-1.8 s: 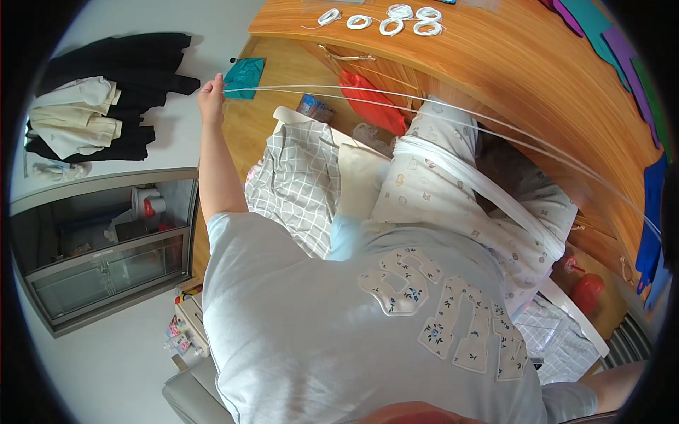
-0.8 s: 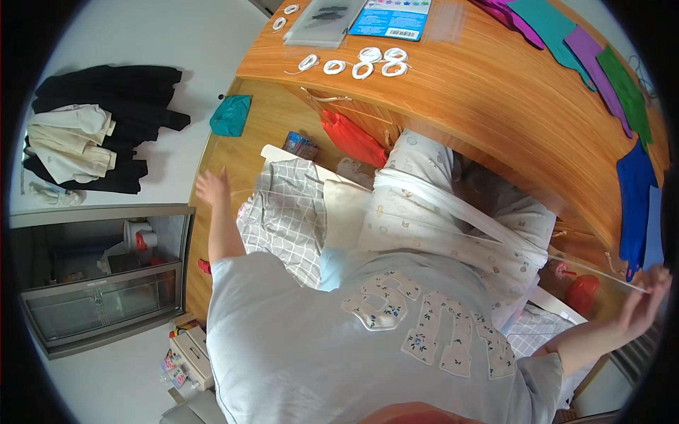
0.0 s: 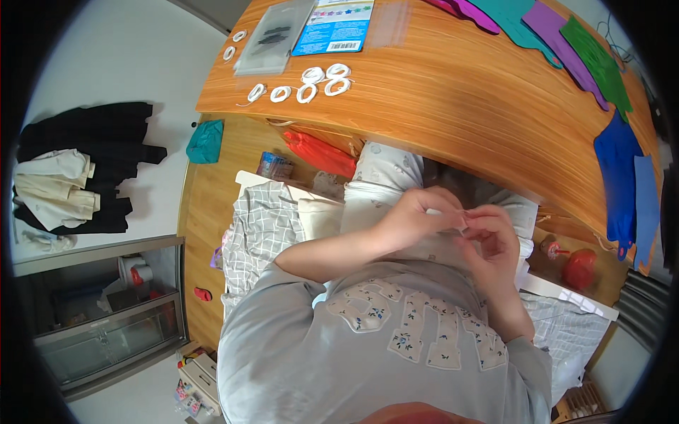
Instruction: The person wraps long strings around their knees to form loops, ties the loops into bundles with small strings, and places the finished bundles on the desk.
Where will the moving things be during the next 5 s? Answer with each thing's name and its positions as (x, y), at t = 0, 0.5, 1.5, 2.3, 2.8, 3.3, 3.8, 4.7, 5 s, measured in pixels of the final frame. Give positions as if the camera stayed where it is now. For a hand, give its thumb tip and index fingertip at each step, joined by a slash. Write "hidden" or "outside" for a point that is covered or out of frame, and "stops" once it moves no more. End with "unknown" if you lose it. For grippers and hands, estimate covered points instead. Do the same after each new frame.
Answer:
white string wound into a small coil: (463, 223) (457, 204) (442, 202) (421, 230) (436, 246) (452, 217) (450, 228) (429, 226) (420, 236)
left hand: (456, 222)/(461, 222) (436, 189)/(441, 210) (430, 195)/(438, 213) (392, 217)/(412, 246) (403, 230)/(424, 250) (434, 221)/(451, 220) (440, 228)/(447, 227) (429, 213)/(430, 230) (412, 202)/(422, 234)
right hand: (462, 230)/(465, 218) (473, 203)/(466, 213) (441, 238)/(438, 242) (443, 259)/(442, 262) (470, 251)/(465, 255) (445, 280)/(445, 283) (466, 228)/(455, 209) (453, 247)/(447, 246) (442, 270)/(437, 265)

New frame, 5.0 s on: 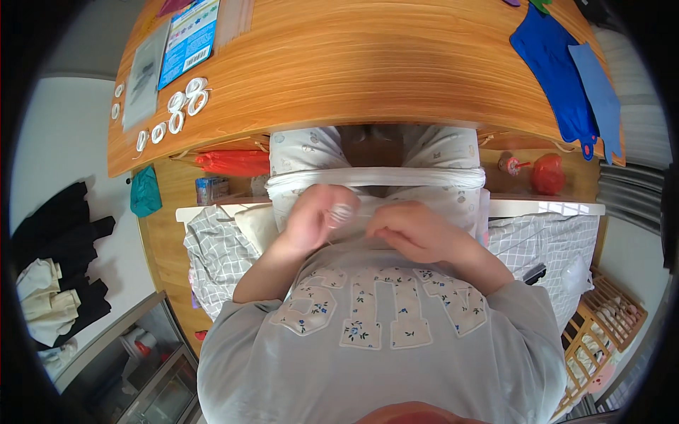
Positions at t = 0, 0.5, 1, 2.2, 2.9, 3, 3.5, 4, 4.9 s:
white string wound into a small coil: (341, 213) (362, 180) (353, 223) (370, 191) (373, 194) (372, 194) (362, 181) (364, 183) (379, 200)
left hand: (318, 181)/(345, 209) (342, 182)/(358, 197) (364, 204)/(363, 197) (373, 207)/(376, 199) (381, 202)/(381, 195) (381, 203)/(380, 196) (373, 192)/(370, 182) (379, 201)/(376, 186) (375, 212)/(376, 200)
right hand: (378, 239)/(371, 236) (379, 231)/(370, 230) (389, 221)/(381, 220) (391, 195)/(378, 185) (385, 182)/(377, 159) (374, 192)/(363, 175) (371, 205)/(360, 179) (370, 234)/(370, 194) (365, 207)/(378, 193)

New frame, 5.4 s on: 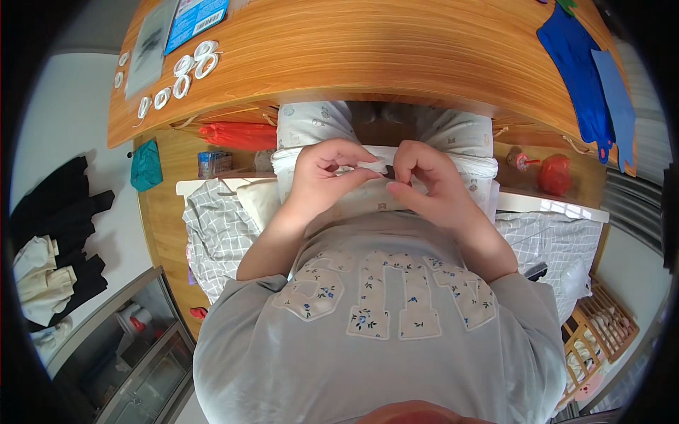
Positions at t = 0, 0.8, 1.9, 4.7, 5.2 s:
white string wound into a small coil: (371, 167) (202, 93) (182, 87) stops
long white string: hidden hidden hidden (320, 64) (320, 79)
left hand: (372, 184)/(370, 170) (204, 100)/(198, 90) (305, 139)/(308, 129) (187, 138)/(204, 173) (145, 167)/(162, 208)
right hand: (394, 191)/(409, 185) (394, 185)/(407, 183) (410, 152)/(410, 148) (543, 137)/(539, 121) (445, 176)/(445, 171)

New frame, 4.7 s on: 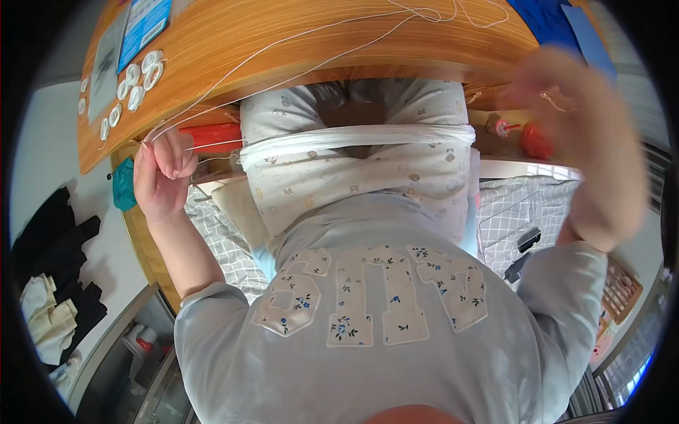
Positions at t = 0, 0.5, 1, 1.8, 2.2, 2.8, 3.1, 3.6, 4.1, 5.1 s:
large hank of white string: (359, 136) (359, 136) (359, 136) (359, 136) (359, 136) (359, 136) (359, 136) (359, 136) (359, 136) (411, 118)
long white string: (265, 48) (271, 63) (193, 108) (199, 233) (191, 200) (532, 148) (551, 148) (583, 156) hidden hidden
left hand: (142, 146)/(163, 177) (108, 181)/(130, 220) (43, 304)/(56, 314) (103, 263)/(108, 261) (107, 212)/(119, 208) (103, 208)/(116, 204) (96, 196)/(109, 194) (96, 183)/(109, 180) (273, 155)/(268, 131) (292, 124)/(282, 131)
right hand: (517, 89)/(511, 74) (418, 147)/(418, 142) (468, 138)/(468, 135) (484, 137)/(485, 138) (484, 150)/(482, 146) (552, 148)/(554, 145) (581, 150)/(582, 149) (619, 167)/(620, 165) (464, 147)/(473, 114) (535, 149)/(533, 134)

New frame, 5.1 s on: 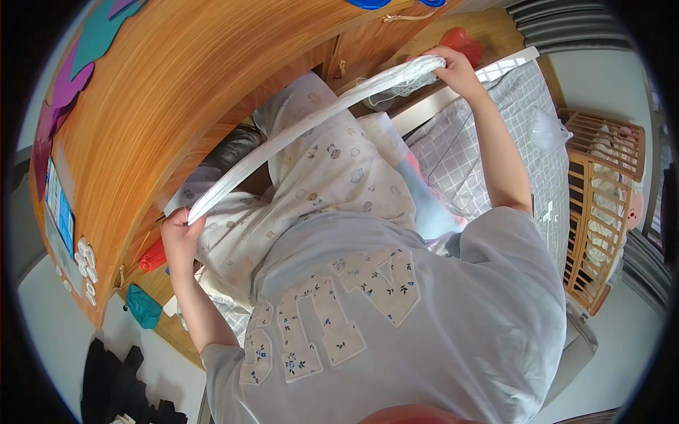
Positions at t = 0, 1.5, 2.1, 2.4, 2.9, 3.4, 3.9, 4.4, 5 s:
large hank of white string: (297, 129) (242, 182) stops
long white string: hidden (156, 292) (129, 353) (130, 315) (128, 276) (89, 315) (112, 359) (99, 351) (124, 318)
left hand: (201, 212)/(199, 222) (148, 298)/(152, 284) (126, 388)/(118, 372) (125, 377)/(121, 373) (115, 363)/(119, 363) (101, 383)/(109, 382) (97, 393)/(107, 391) (97, 388)/(111, 387) (109, 376)/(124, 384)
right hand: (436, 71)/(422, 57) (341, 111)/(326, 104) (164, 301)/(172, 298) (188, 198)/(195, 208) (276, 54)/(277, 62) outside outside/(403, 27) unknown

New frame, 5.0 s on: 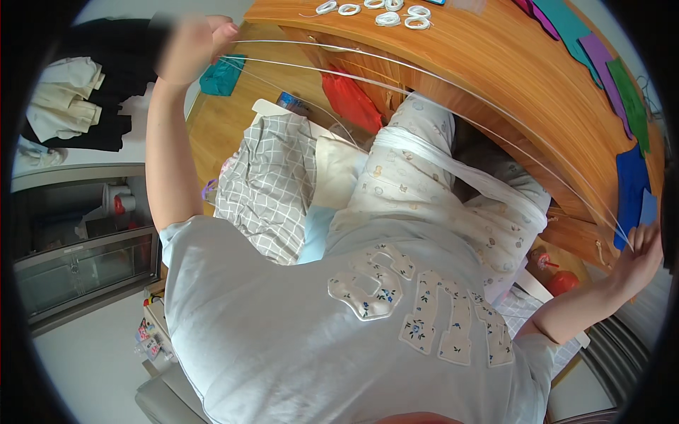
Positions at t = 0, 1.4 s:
left hand: (234, 23)/(213, 51) (176, 15)/(187, 23)
right hand: (654, 229)/(651, 229) (653, 201)/(648, 201)

